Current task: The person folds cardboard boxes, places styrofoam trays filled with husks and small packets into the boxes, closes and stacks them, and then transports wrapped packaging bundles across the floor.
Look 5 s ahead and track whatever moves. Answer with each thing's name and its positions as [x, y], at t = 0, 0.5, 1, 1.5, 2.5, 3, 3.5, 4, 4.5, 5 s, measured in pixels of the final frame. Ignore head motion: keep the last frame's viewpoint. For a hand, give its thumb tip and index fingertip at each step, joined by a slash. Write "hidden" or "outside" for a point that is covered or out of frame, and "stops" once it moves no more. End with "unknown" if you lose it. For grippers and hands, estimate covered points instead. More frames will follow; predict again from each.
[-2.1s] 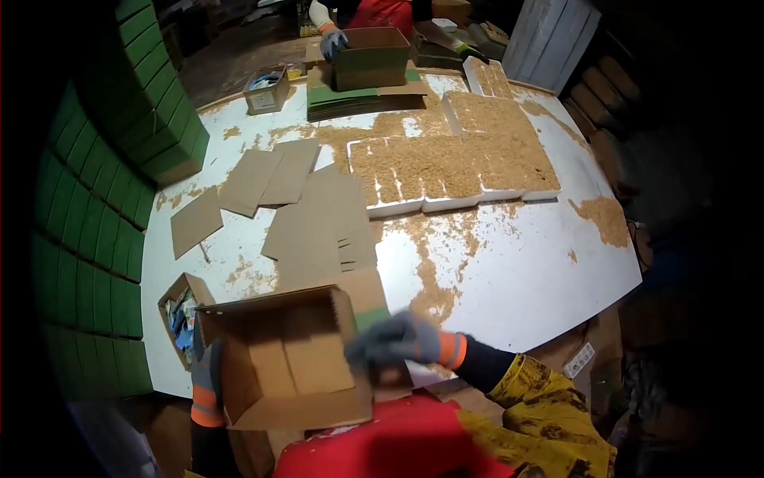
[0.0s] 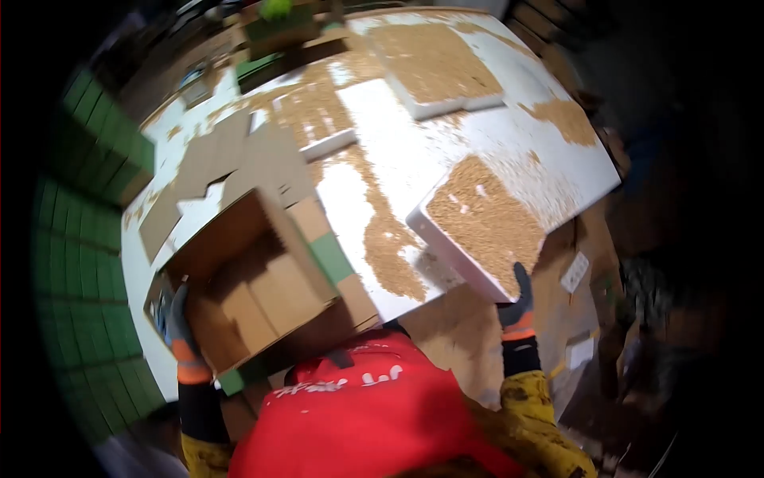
green and brown cardboard box: [245, 287] [229, 315] [256, 274] [272, 275] [272, 275] [260, 276] [260, 268] [281, 270] [156, 437] [153, 399]
white foam tray of husks: [477, 227] [257, 259] [267, 277] [277, 281] [277, 281] hidden hidden hidden hidden hidden
brown cardboard sheet: hidden hidden [249, 178] [249, 178] [350, 71] [245, 291] [239, 293] [258, 279] [154, 447] [155, 391]
small printed packet: hidden hidden hidden [159, 316] [116, 283] hidden hidden hidden hidden hidden
left hand: [181, 301]/[180, 282] [169, 303]/[160, 279] [163, 311]/[160, 323] [169, 317]/[158, 323] [124, 294]/[127, 282] [187, 339]/[168, 315] [182, 330]/[172, 300] [237, 323]/[201, 301] [172, 470]/[171, 458] [193, 441]/[192, 434]
right hand: [520, 270]/[513, 255] [329, 269]/[307, 222] [292, 269]/[327, 241] [289, 145]/[304, 125] [388, 48]/[394, 42] [277, 330]/[257, 330] [298, 269]/[259, 259] [300, 251]/[293, 227] [245, 312]/[236, 282] [337, 244]/[347, 212]

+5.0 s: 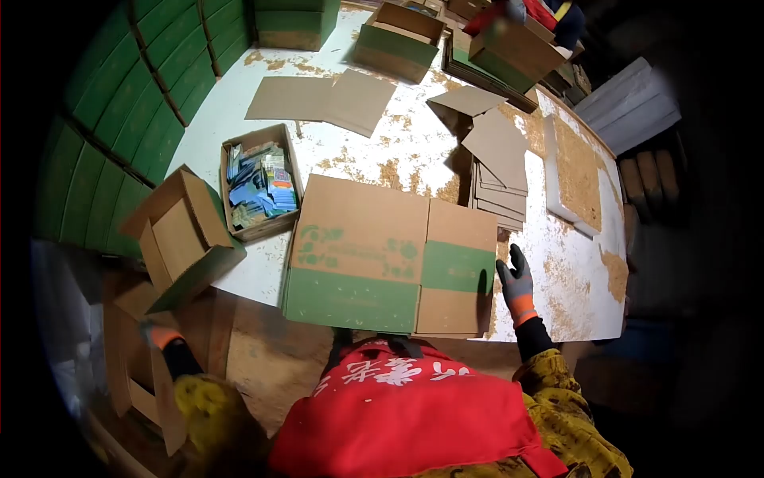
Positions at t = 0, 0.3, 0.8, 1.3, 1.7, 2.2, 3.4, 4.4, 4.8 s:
green and brown cardboard box: [388, 257] [404, 264] [515, 249] [484, 259] [526, 271] [515, 287] [435, 271] [324, 249] [391, 250]
white foam tray of husks: [575, 201] [575, 201] [575, 201] [575, 201] [575, 201] [575, 201] [575, 201] [531, 320] [569, 271]
left hand: [155, 308]/[158, 300] [273, 261]/[273, 253] [433, 242]/[434, 190] [428, 256]/[421, 240] [415, 223]/[372, 226] [481, 258]/[468, 242] [369, 233]/[355, 190] [290, 227]/[298, 203] [337, 214]/[337, 208]
right hand: [499, 262]/[513, 247] [487, 254]/[501, 250] [553, 254]/[549, 241] [529, 299]/[545, 255] [591, 341]/[598, 332] [536, 319]/[554, 275] [544, 287]/[532, 272] [534, 352]/[543, 345] [576, 330]/[588, 317]

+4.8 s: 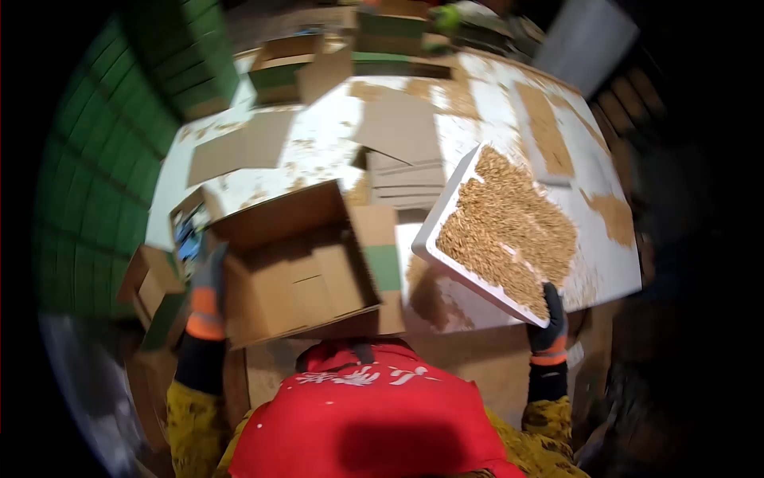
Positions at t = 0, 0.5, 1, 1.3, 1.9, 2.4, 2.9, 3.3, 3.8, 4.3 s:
green and brown cardboard box: [296, 265] [261, 302] [311, 268] [317, 278] [317, 278] [317, 278] [310, 276] [314, 275] [320, 271] [189, 230]
white foam tray of husks: [499, 233] [301, 274] [308, 277] [318, 278] [318, 278] [318, 278] [318, 278] hidden hidden hidden
brown cardboard sheet: [394, 129] [394, 129] [394, 129] [394, 129] [390, 125] [423, 97] [307, 267] [301, 281] [314, 276] [192, 231]
small printed packet: hidden hidden hidden hidden [187, 222] [154, 195] hidden hidden hidden hidden
left hand: [216, 250]/[221, 244] [211, 260]/[217, 241] [199, 205]/[197, 213] [203, 210]/[201, 215] [195, 220]/[184, 221] [157, 211]/[161, 210] [228, 292]/[199, 265] [237, 290]/[216, 264] [285, 300]/[271, 279] [150, 344]/[148, 331]
right hand: [530, 305]/[540, 285] [370, 282]/[388, 216] [362, 279]/[380, 268] [357, 188]/[356, 181] [383, 151]/[386, 142] [493, 118]/[484, 114] [375, 249]/[372, 220] [359, 279]/[348, 264] [358, 274]/[369, 231] [223, 217]/[220, 212]

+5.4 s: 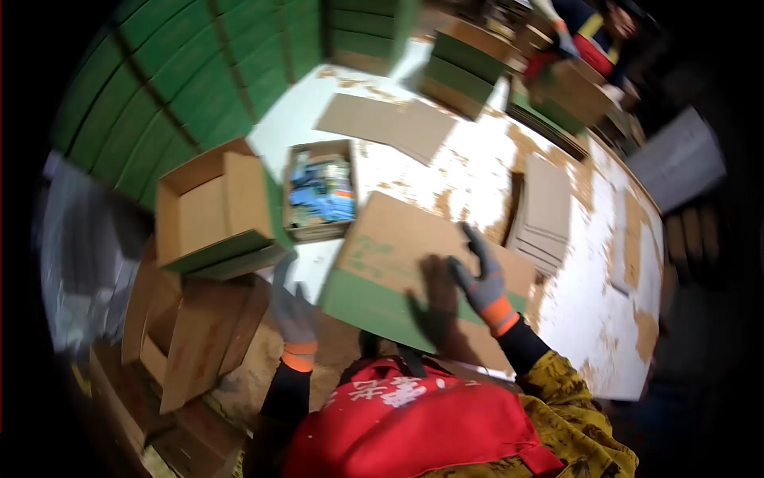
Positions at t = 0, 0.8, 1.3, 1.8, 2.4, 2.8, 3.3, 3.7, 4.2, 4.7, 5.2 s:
green and brown cardboard box: [418, 275] [566, 289] [537, 316] [539, 319] [526, 317] [551, 285] [444, 286] [432, 288] [423, 291] [420, 283] [433, 271]
white foam tray of husks: hidden hidden hidden hidden hidden hidden hidden [550, 187] [557, 197] [567, 327] [574, 355]
brown cardboard sheet: [547, 197] [547, 197] [547, 197] [547, 197] [547, 197] [547, 197] [547, 197] [558, 214] [595, 261] stops
stack of cardboard sheets: [541, 213] [541, 213] [541, 213] [541, 213] [541, 213] [541, 213] [541, 213] [554, 230] [587, 263] stops
left hand: [301, 289]/[276, 262] [483, 240]/[494, 214] [483, 262]/[466, 256] [503, 294]/[492, 273] [497, 280]/[480, 231] [461, 285]/[453, 238] [397, 261]/[398, 241] [384, 280]/[389, 260] [377, 278]/[379, 257] [364, 267]/[373, 243] [370, 257]/[385, 238]
right hand: [453, 261]/[473, 229] [604, 291]/[628, 274] [555, 351]/[571, 316] [567, 405]/[582, 379] [562, 348]/[569, 322] [608, 298]/[583, 292] [581, 267]/[588, 256] [574, 248]/[573, 251] [557, 234]/[567, 221] [576, 365]/[584, 358] [584, 394]/[584, 384]

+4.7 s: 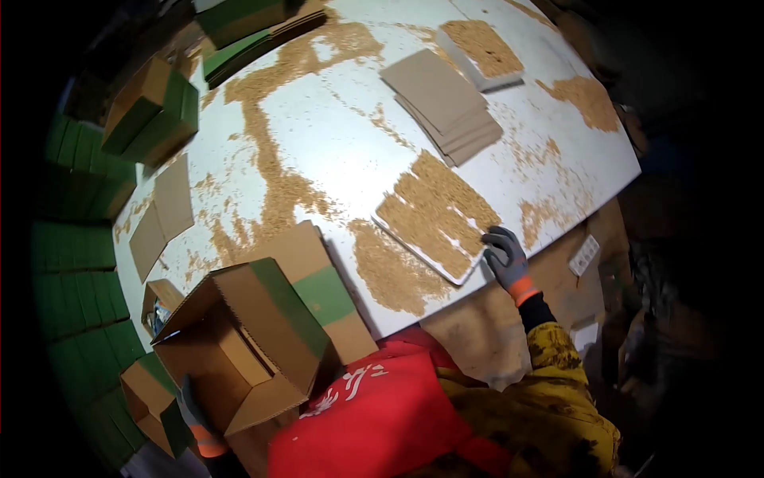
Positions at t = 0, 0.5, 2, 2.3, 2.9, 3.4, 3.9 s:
green and brown cardboard box: [241, 347] [235, 332] [250, 352] [250, 352] [276, 379] [238, 333] [234, 349]
white foam tray of husks: [438, 215] [469, 249] [284, 333] [284, 333] [284, 333] hidden hidden
brown cardboard sheet: [432, 90] [432, 90] [402, 90] [411, 85] [206, 323] [248, 338] [245, 340]
small printed packet: hidden hidden [156, 321] [105, 342] hidden hidden hidden
left hand: [195, 392]/[183, 375] [192, 380]/[184, 363] [155, 321]/[155, 325] [111, 357]/[112, 356] [197, 402]/[182, 384] [206, 398]/[200, 372] [200, 404]/[182, 380]
right hand: [490, 251]/[494, 233] [515, 300]/[511, 279] [329, 135]/[333, 110] [384, 113]/[392, 85] [233, 368]/[211, 367] [236, 313]/[217, 269] [242, 323]/[236, 301]

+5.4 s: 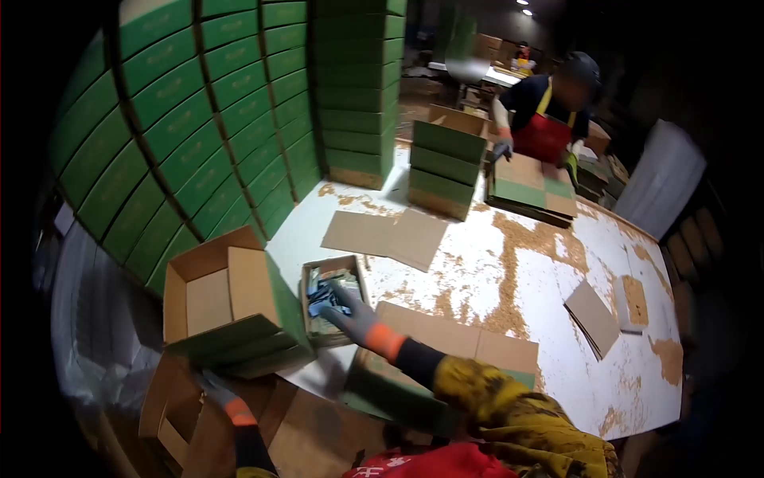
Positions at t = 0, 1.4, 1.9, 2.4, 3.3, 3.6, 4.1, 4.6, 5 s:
green and brown cardboard box: [442, 358] [442, 421] [416, 413] [441, 404] [513, 370] [504, 360] [461, 354] [508, 303] [553, 333]
left hand: [220, 372]/[208, 363] [465, 348]/[440, 335] [449, 369]/[442, 362] [463, 387]/[451, 355] [418, 339]/[423, 315] [401, 334]/[404, 316] [421, 348]/[412, 317] [462, 391]/[431, 354] [476, 424]/[479, 390]
right hand: [328, 311]/[337, 285] [484, 418]/[487, 386] [495, 468]/[494, 455] [502, 368]/[524, 331] [568, 361]/[557, 352] [569, 330]/[556, 327] [550, 337]/[538, 326] [530, 372]/[555, 330] [540, 380]/[547, 362]

